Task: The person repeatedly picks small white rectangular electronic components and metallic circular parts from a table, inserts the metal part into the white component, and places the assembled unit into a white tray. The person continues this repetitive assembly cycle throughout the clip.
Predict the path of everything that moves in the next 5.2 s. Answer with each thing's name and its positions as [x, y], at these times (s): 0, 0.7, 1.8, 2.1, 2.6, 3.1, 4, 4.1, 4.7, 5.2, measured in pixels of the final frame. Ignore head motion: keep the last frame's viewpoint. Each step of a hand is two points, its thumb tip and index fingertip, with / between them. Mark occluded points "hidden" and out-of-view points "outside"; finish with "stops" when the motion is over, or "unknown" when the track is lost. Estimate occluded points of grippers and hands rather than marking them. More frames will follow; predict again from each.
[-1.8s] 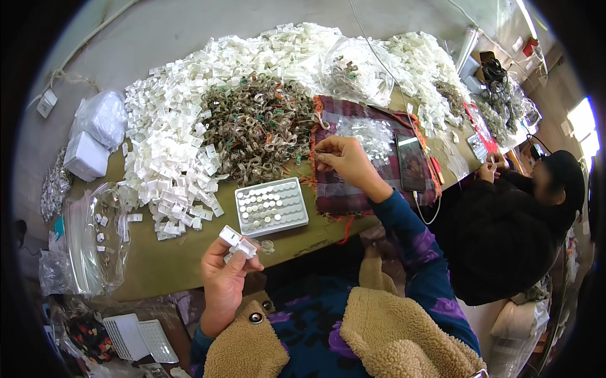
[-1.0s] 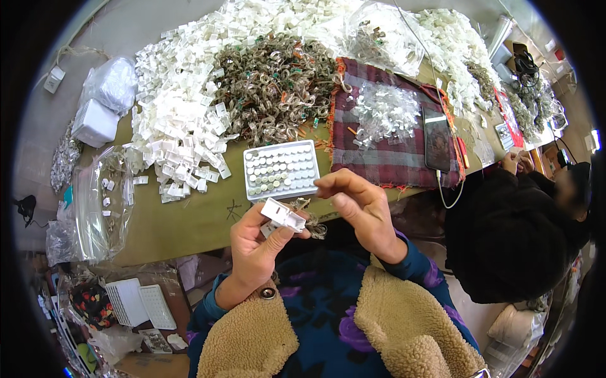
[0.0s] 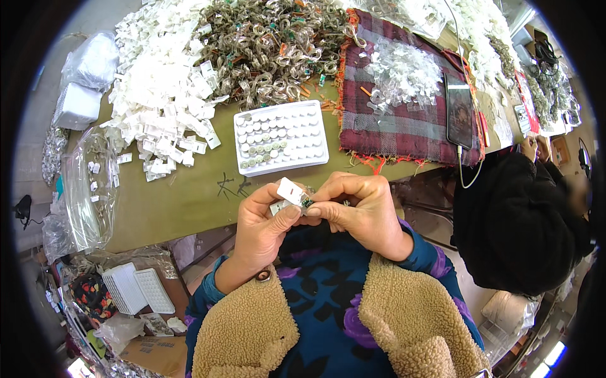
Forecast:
white plastic battery case: [294, 194] [280, 205] [288, 197] [291, 212] [284, 206] [306, 203] [274, 182] [275, 180] [275, 178] [280, 191]
white battery case with wire: [278, 208] [271, 216] [276, 224] [277, 226] [273, 219] [285, 217] [253, 199] [255, 198] [256, 198] [261, 210]
coiled LED wire with switch: [311, 201] [304, 202] [338, 213] [340, 226] [337, 212] [317, 220] [291, 196] [292, 195] [295, 198] [298, 202]
left hand: [294, 206]/[299, 191] [301, 216]/[294, 198] [285, 202]/[297, 193] [307, 218]/[296, 209] [286, 212]/[292, 201] [305, 210]/[312, 207] [264, 191]/[277, 181] [266, 191]/[278, 180] [266, 190]/[274, 178] [270, 202]/[281, 191]
right hand: [313, 209]/[314, 209] [312, 222]/[308, 206] [317, 219]/[320, 214] [321, 219]/[328, 214] [321, 217]/[322, 218] [320, 218]/[328, 212] [305, 162]/[297, 147] [306, 161]/[296, 143] [298, 187]/[288, 178] [294, 197]/[282, 181]

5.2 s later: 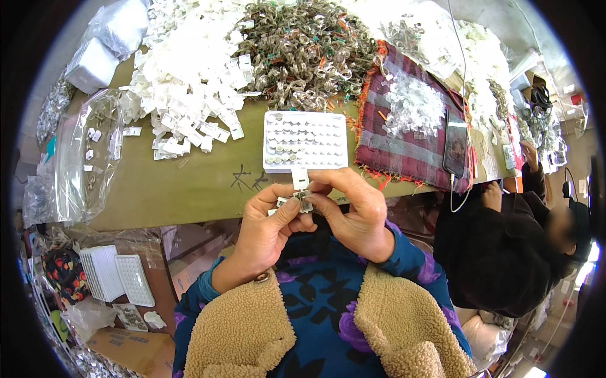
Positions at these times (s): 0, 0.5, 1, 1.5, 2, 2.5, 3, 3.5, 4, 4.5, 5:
white plastic battery case: [302, 189] [303, 187] [285, 184] [285, 178] [293, 185] [286, 187] [304, 206] [324, 202] [344, 207] [329, 202] [312, 216]
white battery case with wire: [278, 205] [279, 202] [264, 197] [267, 191] [272, 201] [266, 204] [282, 206] [307, 202] [331, 198] [308, 200] [286, 216]
coiled LED wire with switch: [313, 203] [315, 208] [298, 192] [304, 190] [303, 200] [302, 209] [311, 229] [337, 219] [360, 211] [341, 208] hidden
left hand: [289, 199]/[300, 190] [292, 194]/[301, 189] [283, 191]/[288, 185] [280, 185]/[290, 176] [286, 196]/[293, 189] [285, 197]/[290, 195] [292, 203]/[301, 201] [310, 193]/[319, 196] [342, 199]/[341, 199] [318, 198]/[328, 187] [302, 214]/[313, 205]
right hand: [315, 196]/[312, 178] [311, 200]/[309, 187] [331, 162]/[327, 146] [332, 151]/[324, 138] [300, 198]/[299, 190] [299, 222]/[294, 198] [306, 210]/[306, 193] [332, 219]/[339, 204] [385, 153]/[387, 146] [354, 198]/[358, 193] [324, 216]/[328, 209]

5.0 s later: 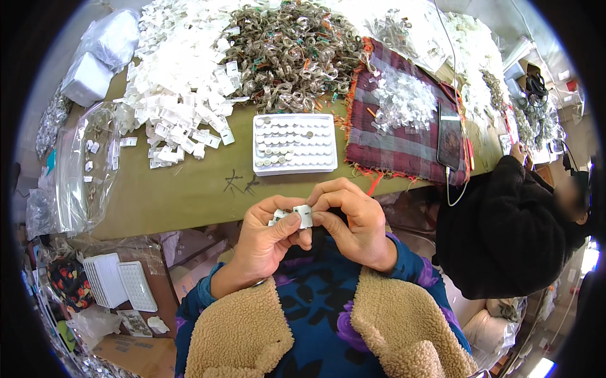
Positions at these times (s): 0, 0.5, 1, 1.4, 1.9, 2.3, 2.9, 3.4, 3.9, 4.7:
white plastic battery case: [303, 216] [288, 207] [116, 178] hidden hidden hidden hidden hidden hidden hidden
white battery case with wire: [277, 217] [266, 211] [116, 195] hidden hidden hidden hidden hidden hidden hidden
white plastic battery case: hidden hidden hidden hidden [204, 138] [213, 139] [222, 156] [228, 120] [291, 200] [289, 237]
coiled LED wire with switch: hidden hidden hidden hidden hidden hidden hidden [231, 101] [282, 174] [320, 240]
left hand: [292, 215]/[304, 205] [280, 206]/[290, 195] [130, 166]/[120, 157] [171, 139]/[172, 134] [209, 133]/[203, 130] [208, 138]/[211, 137] [221, 159]/[233, 149] [236, 127]/[241, 104] [290, 208]/[291, 189] [288, 234]/[298, 220]
right hand: [315, 215]/[318, 208] [300, 204]/[299, 199] [280, 168]/[274, 159] [303, 178]/[301, 169] [285, 151]/[282, 146] [230, 152]/[229, 144] [272, 63]/[273, 64] [255, 111]/[241, 101] [287, 182]/[285, 177] [304, 222]/[302, 224]

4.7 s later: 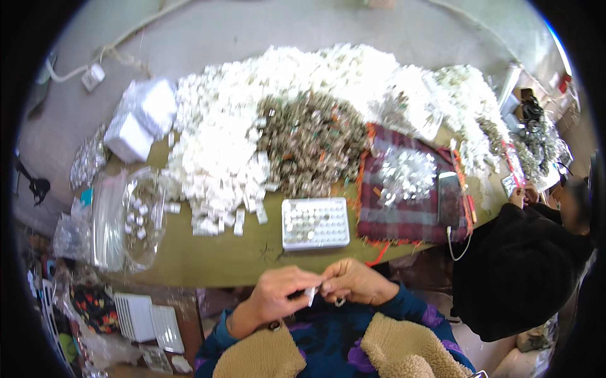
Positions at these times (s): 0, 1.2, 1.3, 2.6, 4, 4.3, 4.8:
white plastic battery case: [311, 296] [299, 275] [299, 277] [315, 265] [295, 250] [298, 258] [292, 256]
coiled LED wire with switch: [336, 299] [311, 272] [312, 273] [320, 280] [308, 269] [315, 277] [311, 275]
left hand: [309, 294]/[318, 283] [309, 280]/[308, 270] [310, 281]/[308, 271] [311, 274]/[320, 266] [292, 263]/[300, 252] [294, 270]/[303, 261] [293, 264]/[299, 256]
right hand: [323, 285]/[321, 286] [322, 289]/[313, 271] [323, 290]/[313, 272] [324, 278]/[322, 272] [312, 263]/[302, 252] [315, 269]/[304, 258] [327, 214]/[320, 203]

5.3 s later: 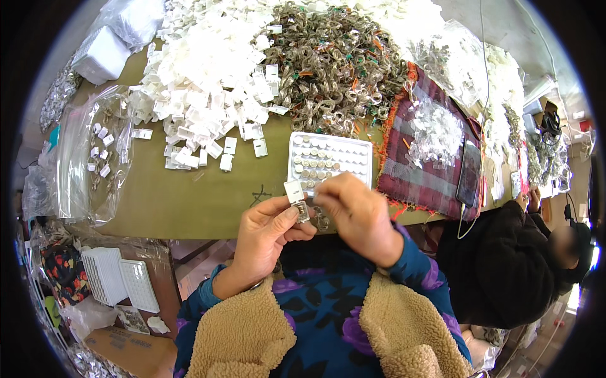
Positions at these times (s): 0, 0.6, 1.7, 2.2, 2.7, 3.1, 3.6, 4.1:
white plastic battery case: [297, 200] [313, 205] [328, 237] [343, 234] [325, 231] [313, 237] [260, 198] [243, 190]
coiled LED wire with switch: [320, 220] hidden hidden [351, 245] [334, 241] [320, 247] [278, 205] [256, 193]
left hand: [291, 210]/[302, 197] [310, 203]/[319, 204] [316, 226]/[326, 231] [339, 228]/[345, 225] [312, 228]/[327, 216] [301, 233]/[315, 221] [257, 199]/[269, 190] [243, 188]/[251, 188]
right hand: [324, 196]/[325, 186] [328, 214]/[321, 203] [334, 254]/[343, 242] [400, 170]/[401, 167] [368, 207]/[370, 203] [327, 238]/[330, 232] [299, 178]/[292, 173] [269, 137]/[273, 135]

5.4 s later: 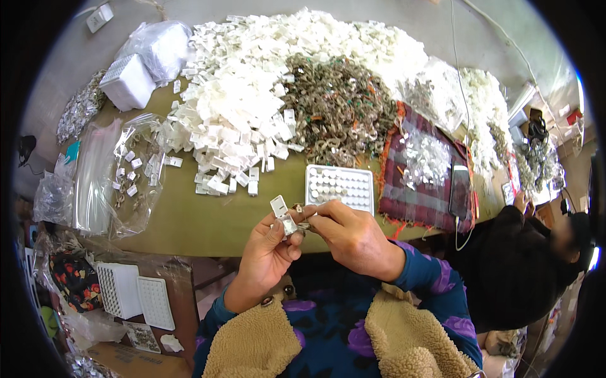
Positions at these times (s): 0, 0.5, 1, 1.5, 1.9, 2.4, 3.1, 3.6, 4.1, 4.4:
white plastic battery case: hidden [302, 255] [322, 259] [314, 251] [306, 242] [311, 247] [302, 246] [305, 248] [308, 250] [308, 252]
coiled LED wire with switch: hidden [302, 226] [329, 236] [305, 214] [317, 220] [312, 221] [305, 221] [302, 221] hidden hidden
white plastic battery case: [283, 215] [318, 250] [336, 256] [331, 255] [318, 237] [321, 236] [314, 240] [316, 248] [318, 241] [327, 241]
coiled LED wire with switch: [302, 217] [328, 241] [348, 232] [343, 248] [350, 246] [333, 248] [327, 243] [336, 253] [348, 257] [334, 258]
left hand: [273, 219]/[291, 212] [322, 260]/[321, 247] [338, 262]/[343, 246] [333, 254]/[337, 242] [328, 248]/[326, 234] [325, 251]/[323, 235] [328, 253]/[323, 237] [330, 257]/[321, 246] [319, 249]/[325, 237] [325, 252]/[330, 244]
right hand: [325, 228]/[316, 222] [332, 245]/[329, 239] [352, 232]/[345, 228] [350, 244]/[347, 248] [356, 244]/[353, 245] [337, 249]/[337, 250] [342, 259]/[333, 244] [338, 260]/[342, 252] [338, 258]/[340, 252] [336, 254]/[342, 248]

